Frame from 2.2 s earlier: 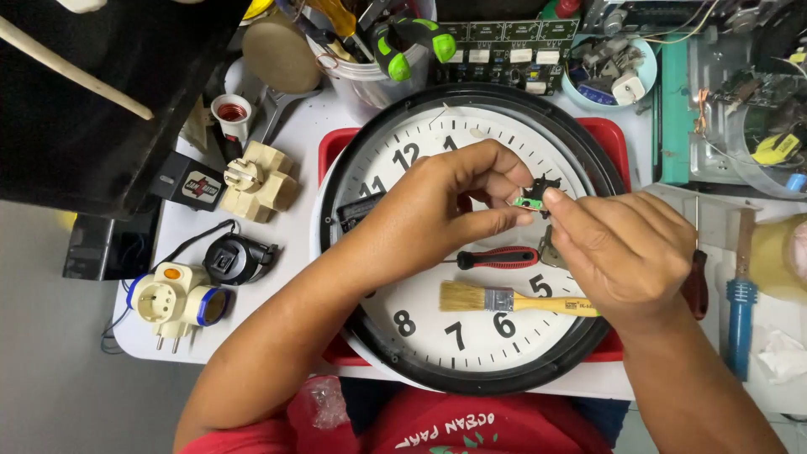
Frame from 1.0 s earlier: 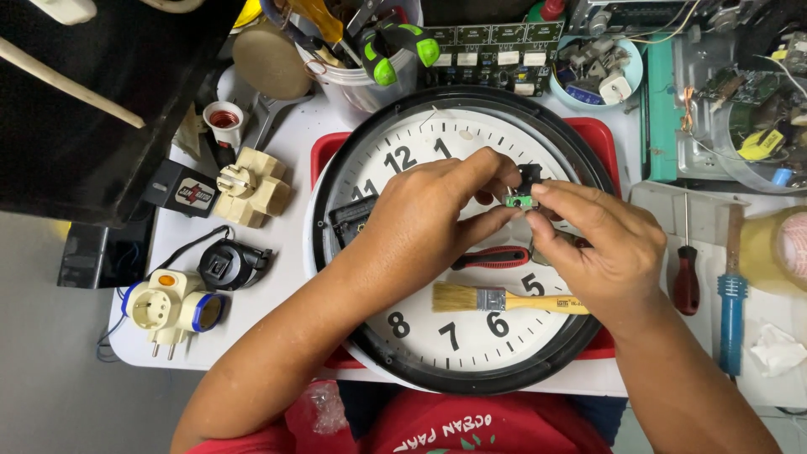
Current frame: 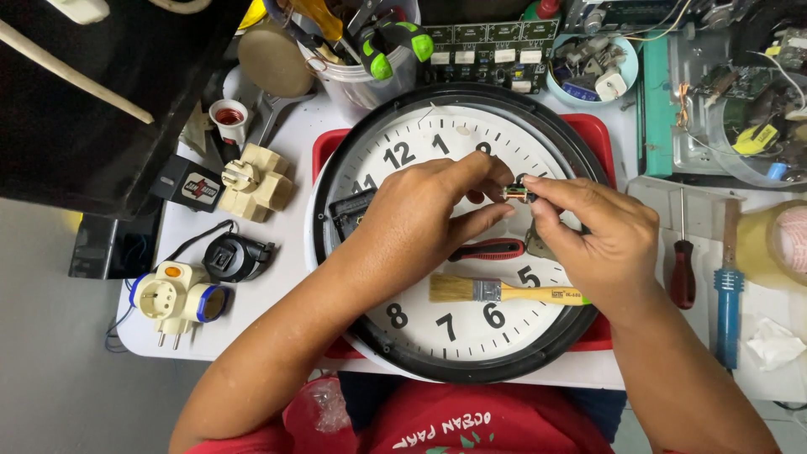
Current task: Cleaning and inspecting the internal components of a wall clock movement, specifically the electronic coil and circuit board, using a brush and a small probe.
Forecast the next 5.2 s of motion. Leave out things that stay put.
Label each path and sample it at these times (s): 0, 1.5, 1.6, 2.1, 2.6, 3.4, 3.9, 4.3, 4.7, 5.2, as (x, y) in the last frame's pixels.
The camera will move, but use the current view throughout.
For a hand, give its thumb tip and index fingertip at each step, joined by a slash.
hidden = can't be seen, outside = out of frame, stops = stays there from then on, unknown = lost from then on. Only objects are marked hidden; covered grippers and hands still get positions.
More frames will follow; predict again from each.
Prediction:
clock coil and circuit board assembly: (518, 193) (530, 175) (531, 174) (551, 177) (548, 180) (545, 182) (545, 183) (545, 182) (543, 182) (526, 195)
left hand: (510, 214)/(503, 186) (442, 187)/(446, 184) (451, 189)/(452, 186) (526, 211)/(516, 174) (543, 206)/(533, 204) (544, 210)/(534, 208) (541, 209)/(533, 211) (541, 206)/(528, 216) (540, 208)/(543, 193) (521, 209)/(531, 188)
right hand: (535, 197)/(533, 182) (553, 176)/(547, 166) (555, 178)/(550, 165) (577, 181)/(574, 176) (566, 186)/(563, 177) (564, 184)/(562, 178) (566, 183)/(561, 176) (565, 185)/(558, 174) (563, 186)/(562, 180) (547, 200)/(545, 191)

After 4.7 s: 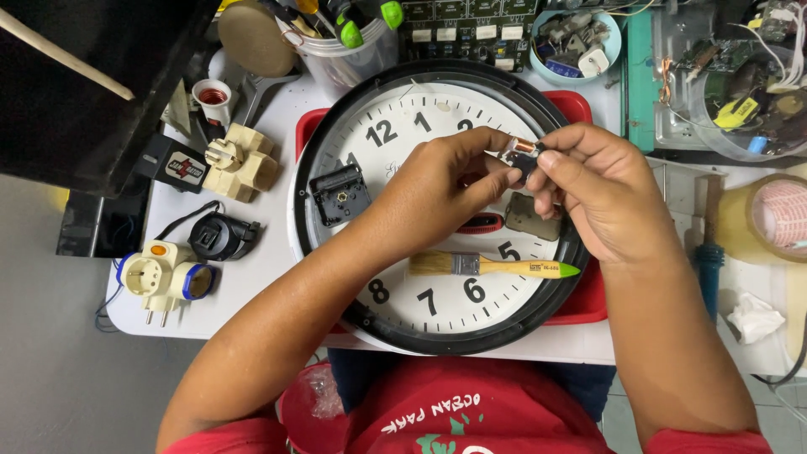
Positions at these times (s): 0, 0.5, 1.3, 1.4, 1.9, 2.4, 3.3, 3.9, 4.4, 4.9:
clock coil and circuit board assembly: (522, 154) (504, 165) (500, 169) (499, 168) (500, 168) (496, 171) (506, 167) (510, 169) (511, 174) (508, 178)
left hand: (518, 179)/(522, 164) (499, 179)/(508, 157) (488, 178)/(494, 163) (488, 179)/(494, 157) (488, 193)/(481, 166) (495, 196)/(493, 161) (489, 183)/(499, 176) (493, 185)/(499, 188) (499, 186)/(503, 184) (495, 181)/(501, 182)
right hand: (543, 159)/(542, 153) (526, 171)/(522, 161) (520, 169)/(517, 162) (520, 167)/(518, 161) (518, 167)/(517, 163) (513, 173)/(514, 170) (520, 179)/(521, 165) (519, 176)/(517, 144) (514, 184)/(514, 147) (516, 184)/(508, 146)

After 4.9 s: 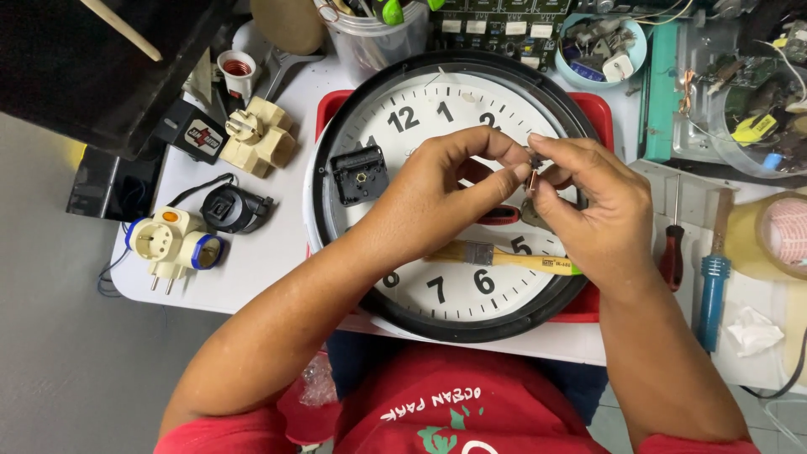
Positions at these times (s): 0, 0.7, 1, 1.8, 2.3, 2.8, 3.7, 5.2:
clock coil and circuit board assembly: (533, 170) (530, 170) (531, 170) (533, 169) (549, 163) (547, 166) (562, 153) (523, 173)
left hand: (524, 171)/(528, 173) (517, 174)/(523, 174) (517, 172)/(525, 174) (517, 172)/(526, 174) (501, 172)/(503, 161) (521, 201)/(527, 172) (543, 250)/(547, 153) (513, 199)/(517, 170)
right hand: (538, 179)/(536, 139) (541, 170)/(535, 140) (538, 172)/(533, 141) (542, 169)/(535, 142) (549, 164)/(552, 149) (549, 167)/(551, 148) (573, 155)/(575, 140) (525, 190)/(525, 175)

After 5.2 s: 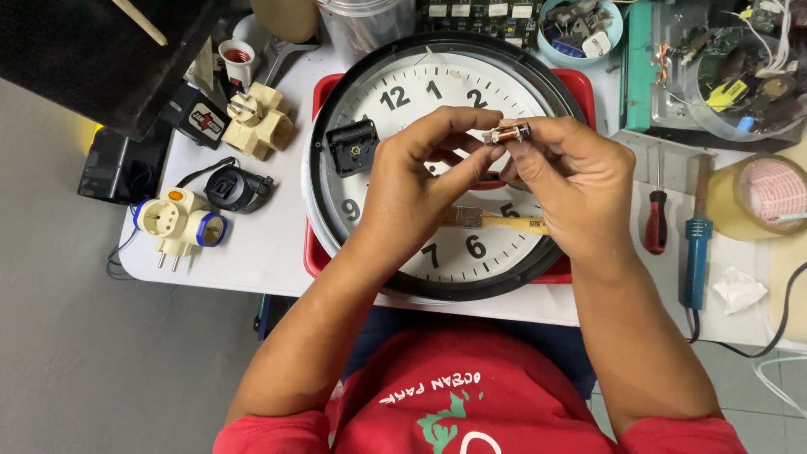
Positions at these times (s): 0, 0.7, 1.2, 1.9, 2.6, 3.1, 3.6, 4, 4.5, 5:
clock coil and circuit board assembly: (507, 134) (437, 123) (378, 238) (375, 248) (441, 171) (473, 156) (488, 128) (460, 126) (446, 133) (456, 138)
left hand: (497, 152)/(500, 125) (446, 133)/(443, 123) (438, 109)/(439, 104) (280, 142)/(286, 131) (383, 174)/(388, 142) (463, 150)/(476, 127) (473, 136)/(473, 136) (452, 142)/(444, 127) (446, 160)/(435, 139) (453, 160)/(454, 149)
right hand: (509, 149)/(509, 134) (521, 212)/(523, 179) (526, 233)/(528, 212) (391, 261)/(367, 232) (471, 187)/(444, 169) (505, 156)/(477, 165) (503, 147)/(481, 131) (473, 137)/(460, 137) (469, 130)/(454, 124) (472, 147)/(467, 126)

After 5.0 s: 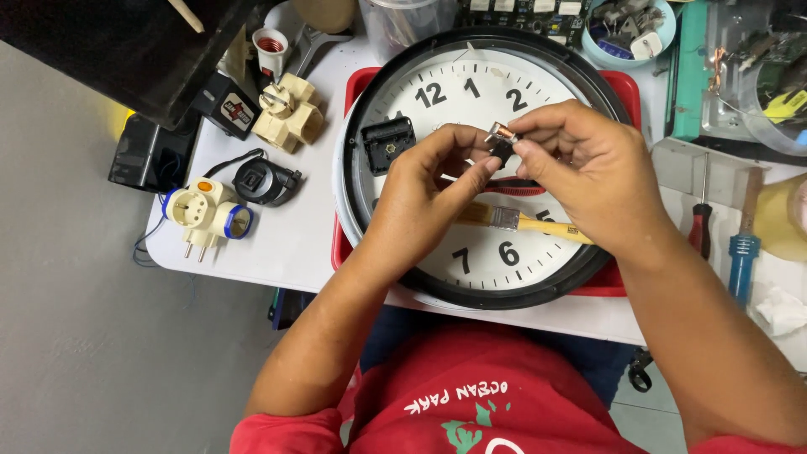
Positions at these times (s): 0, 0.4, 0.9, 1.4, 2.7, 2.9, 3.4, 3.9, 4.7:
clock coil and circuit board assembly: (502, 143) (511, 144) (514, 155) (508, 168) (470, 150) (471, 149) (484, 148) (473, 126) (495, 115)
yellow paintbrush with green tip: (530, 223) (530, 223) (530, 223) (530, 223) (611, 203) (637, 190) (675, 142) (693, 199) (654, 217)
left hand: (495, 164)/(496, 153) (490, 160)/(481, 157) (497, 172)/(488, 149) (492, 171)/(486, 151) (462, 167)/(458, 156) (463, 166)/(461, 151) (474, 170)/(461, 162) (452, 129)/(451, 125) (474, 117)/(467, 121)
right hand: (515, 151)/(510, 128) (522, 160)/(532, 148) (520, 180)/(531, 170) (513, 199)/(520, 190) (630, 237)/(653, 216) (682, 225)/(682, 203) (683, 227)/(696, 191) (727, 256)/(730, 218) (677, 282)/(687, 237)

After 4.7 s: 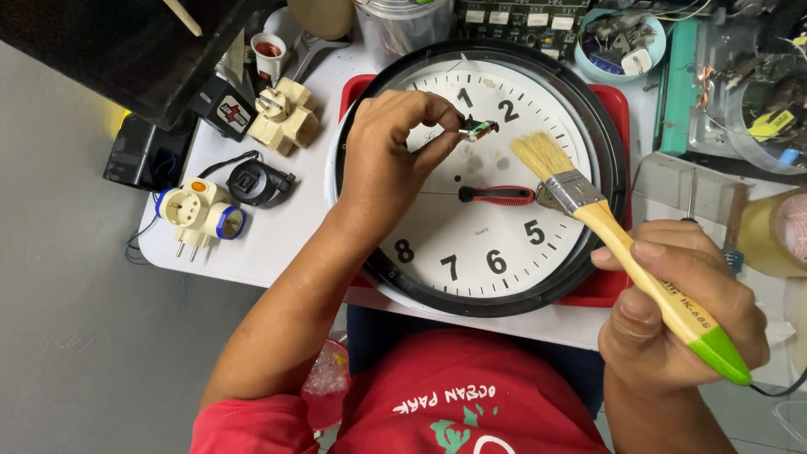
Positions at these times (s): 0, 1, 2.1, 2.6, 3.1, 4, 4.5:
clock coil and circuit board assembly: (477, 129) (485, 131) (488, 131) (489, 135) (500, 141) (516, 163) (512, 163)
yellow paintbrush with green tip: (613, 235) (603, 212) (622, 217) (635, 223) (714, 222) (571, 200) (560, 210)
left hand: (459, 128)/(450, 132) (465, 128)/(457, 138) (462, 130)/(459, 140) (460, 123)/(457, 141) (461, 119)/(467, 140) (474, 141)/(480, 160) (491, 183)/(484, 125)
right hand: (640, 297)/(653, 254) (625, 265)/(642, 223) (653, 270)/(671, 230) (712, 259)/(687, 224) (685, 199)/(675, 181) (511, 190)/(539, 151) (511, 183)/(534, 154)

